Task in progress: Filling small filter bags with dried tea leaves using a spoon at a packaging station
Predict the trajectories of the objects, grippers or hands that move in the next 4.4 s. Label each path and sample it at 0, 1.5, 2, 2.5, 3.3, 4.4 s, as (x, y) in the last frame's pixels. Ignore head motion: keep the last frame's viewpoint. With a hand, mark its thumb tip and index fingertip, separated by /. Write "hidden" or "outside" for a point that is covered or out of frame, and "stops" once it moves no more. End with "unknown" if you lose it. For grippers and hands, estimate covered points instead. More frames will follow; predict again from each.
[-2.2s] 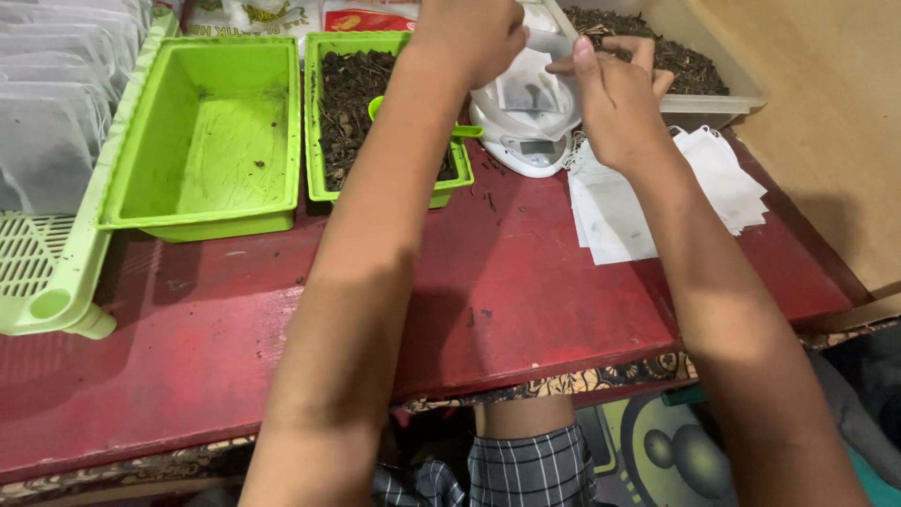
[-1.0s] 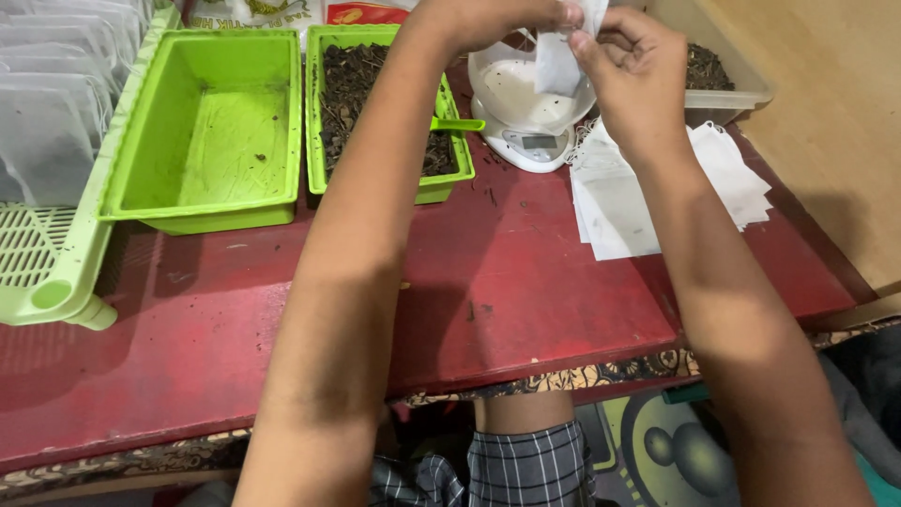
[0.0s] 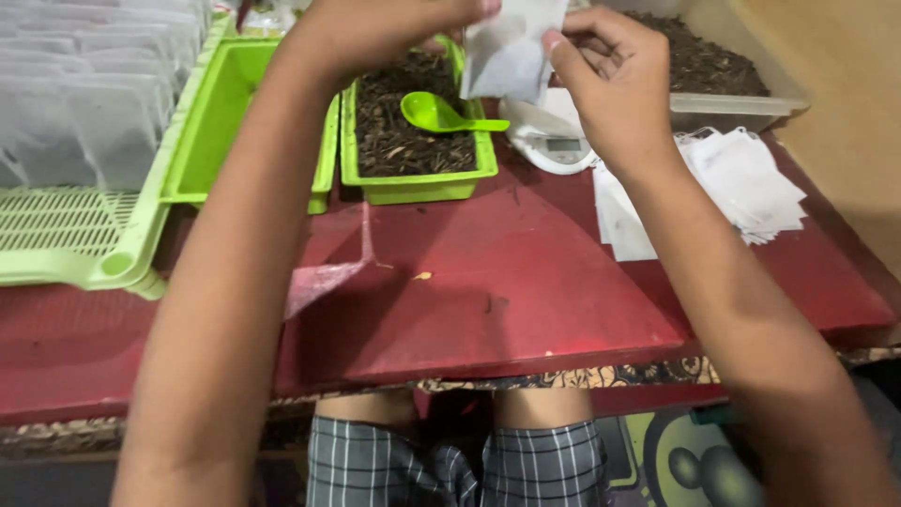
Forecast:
white filter bag: (510, 51) (79, 166) (85, 159) stops
white filter bag: hidden hidden hidden hidden (728, 160) (608, 132)
left hand: (488, 8)/(487, 13) (48, 209)/outside (53, 194)/(9, 175) (190, 51)/(172, 56) (697, 155)/(690, 128) (631, 104)/(616, 74)
right hand: (548, 36)/(548, 37) (116, 149)/(104, 133) unknown

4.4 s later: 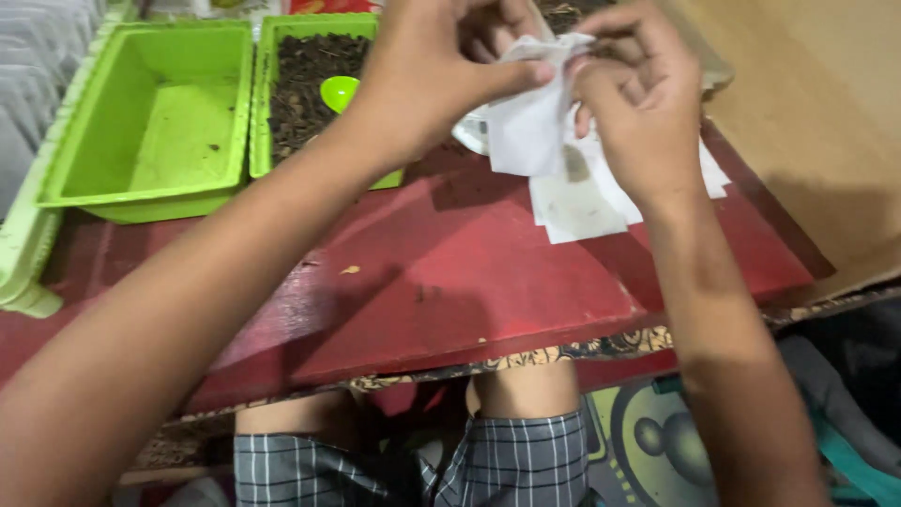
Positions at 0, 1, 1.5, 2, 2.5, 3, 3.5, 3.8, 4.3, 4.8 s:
white filter bag: (532, 107) (331, 94) (331, 78) (328, 83) (334, 79) (336, 92) (338, 101) (282, 61) (249, 44) (238, 36)
green plastic spoon: (346, 94) (346, 94) (346, 94) (346, 94) (346, 94) (346, 94) (346, 94) (346, 94) (341, 91) (323, 74)
left hand: (551, 76)/(532, 45) (334, 73)/(329, 95) (359, 75)/(329, 18) (326, 45)/(336, 40) (335, 59)/(317, 61) (371, 162)/(334, 37) (378, 134)/(347, 49) (324, 88)/(282, 18) (279, 49)/(255, 49) (249, 24)/(229, 41)
right hand: (587, 75)/(584, 42) (365, 93)/(370, 74) (367, 89)/(401, 71) (376, 72)/(381, 56) (378, 79)/(368, 63) (373, 90)/(364, 72) (377, 99)/(370, 80) (384, 64)/(382, 48) (400, 92)/(387, 66) (362, 64)/(330, 45)

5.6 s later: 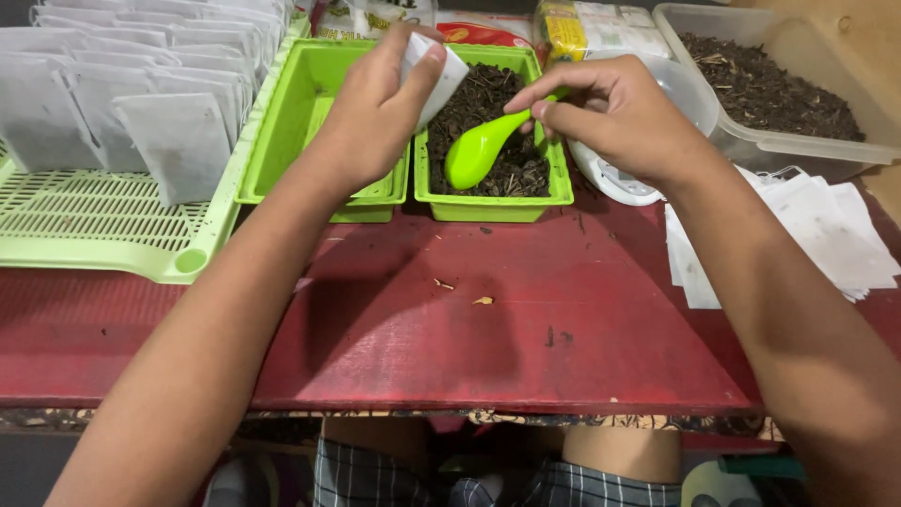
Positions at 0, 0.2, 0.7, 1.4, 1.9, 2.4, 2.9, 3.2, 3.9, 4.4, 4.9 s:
white filter bag: (432, 79) (439, 95) (435, 108) (420, 78) (426, 86) (431, 96) (433, 99) (435, 103) (435, 103) (431, 94) (430, 91)
green plastic spoon: (493, 138) (501, 137) (484, 147) (497, 92) (503, 100) (513, 117) (512, 125) (516, 130) (519, 142) (517, 146) (509, 136)
left hand: (439, 54)/(436, 58) (448, 73)/(433, 80) (447, 80)/(422, 103) (462, 91)/(412, 83) (461, 105)/(425, 66) (462, 114)/(433, 74) (460, 121)/(440, 75) (462, 124)/(439, 80) (464, 124)/(442, 82) (459, 110)/(437, 75) (456, 104)/(436, 78)
right hand: (540, 111)/(513, 111) (537, 106)/(514, 109) (529, 114)/(507, 112) (541, 81)/(523, 61) (553, 89)/(532, 86) (548, 97)/(547, 106) (542, 104)/(546, 105) (544, 104)/(554, 106) (538, 118)/(550, 128) (514, 136)/(541, 141) (544, 106)/(551, 113)

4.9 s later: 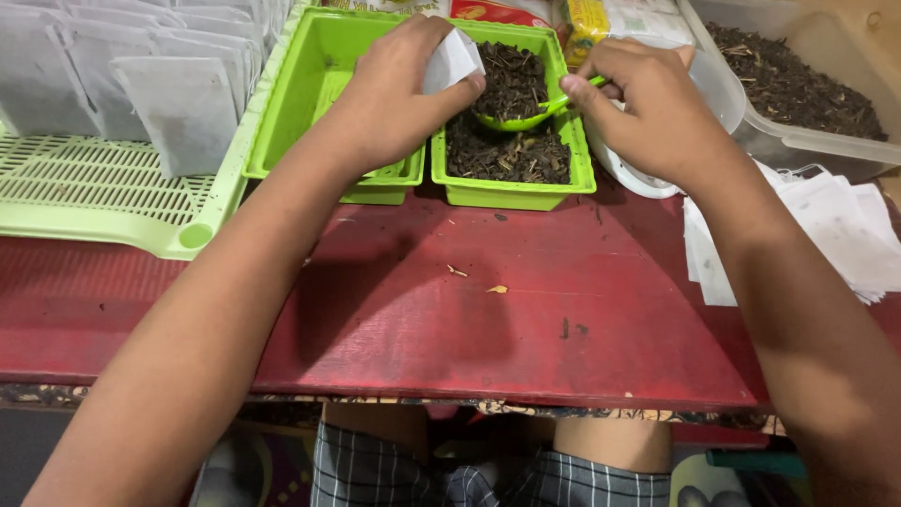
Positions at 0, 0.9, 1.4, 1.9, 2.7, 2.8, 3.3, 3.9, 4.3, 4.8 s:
white filter bag: (452, 65) (466, 104) (469, 107) (484, 110) (485, 110) (482, 110) (473, 101) (484, 77) (455, 49) (438, 47)
green plastic spoon: (532, 117) (559, 99) (551, 97) (549, 96) (540, 94) (534, 93) (515, 83) (544, 29) (549, 8) (514, 90)
left hand: (479, 79)/(459, 51) (494, 141)/(500, 60) (500, 136)/(503, 61) (511, 151)/(519, 58) (496, 151)/(525, 56) (498, 150)/(528, 56) (496, 151)/(500, 67) (524, 103)/(522, 30) (486, 66)/(477, 34) (456, 69)/(437, 41)
right hand: (571, 85)/(577, 94) (612, 69)/(608, 85) (582, 68)/(586, 79) (568, 73)/(577, 86) (540, 75)/(556, 86) (535, 78)/(553, 88) (519, 77)/(533, 85) (586, 20)/(586, 19) outside/(622, 11) (546, 66)/(568, 92)

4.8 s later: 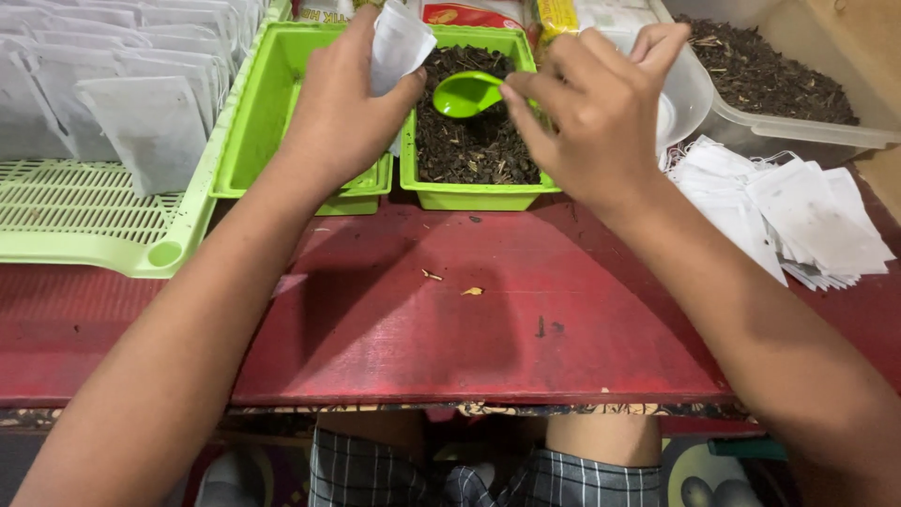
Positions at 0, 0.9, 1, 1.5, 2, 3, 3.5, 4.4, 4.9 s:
white filter bag: (398, 54) (406, 45) (409, 45) (412, 48) (422, 42) (489, 48) (478, 40) (484, 27) (479, 38)
green plastic spoon: (476, 93) (491, 58) (495, 54) (513, 115) (484, 114) (471, 135) stops
left hand: (417, 75)/(398, 48) (426, 59)/(397, 29) (440, 55)/(398, 25) (426, 71)/(405, 11) (449, 52)/(430, 30) (477, 78)/(453, 72) (473, 67)/(437, 72) (486, 76)/(481, 52) (484, 74)/(476, 51)
right hand: (504, 68)/(526, 92) (515, 45)/(519, 61) (515, 44)/(527, 47) (544, 70)/(543, 68) (508, 104)/(512, 83) (509, 73)/(507, 65) (493, 96)/(528, 104) (494, 86)/(485, 47) (494, 80)/(489, 55)

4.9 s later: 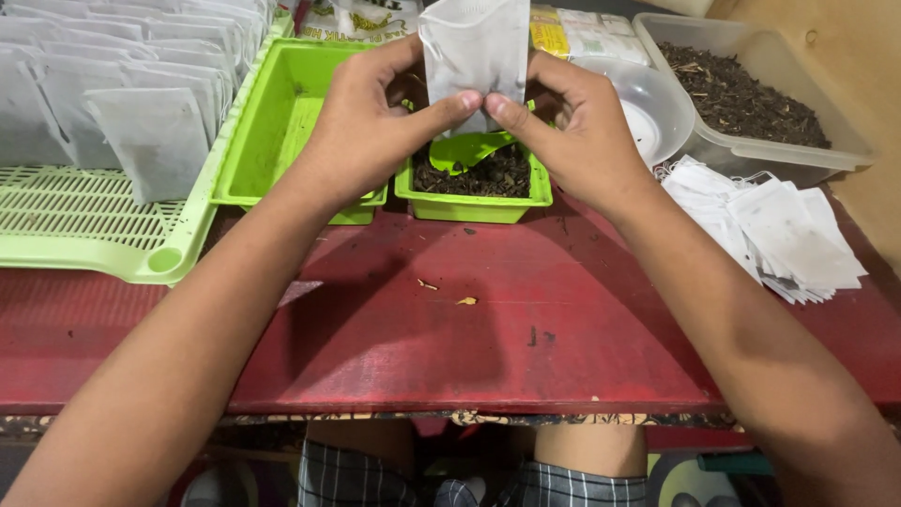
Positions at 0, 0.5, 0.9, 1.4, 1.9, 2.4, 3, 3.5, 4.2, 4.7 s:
white filter bag: (474, 65) (480, 89) (473, 88) (473, 105) (479, 109) (481, 119) (550, 95) (663, 90) (632, 117) (632, 117)
left hand: (479, 98)/(471, 76) (477, 117)/(471, 96) (480, 113)/(480, 78) (485, 113)/(490, 78) (460, 64)/(450, 89) (459, 66)/(443, 92) (546, 93)/(517, 79) (615, 83)/(629, 61) (550, 55)/(533, 50) (495, 50)/(457, 32)
right hand: (488, 103)/(483, 80) (491, 102)/(515, 119) (489, 100)/(500, 110) (489, 106)/(484, 92) (520, 68)/(517, 87) (477, 125)/(474, 92) (555, 108)/(566, 52) (692, 80)/(716, 82) (749, 57)/(703, 103) (790, 51)/(713, 103)

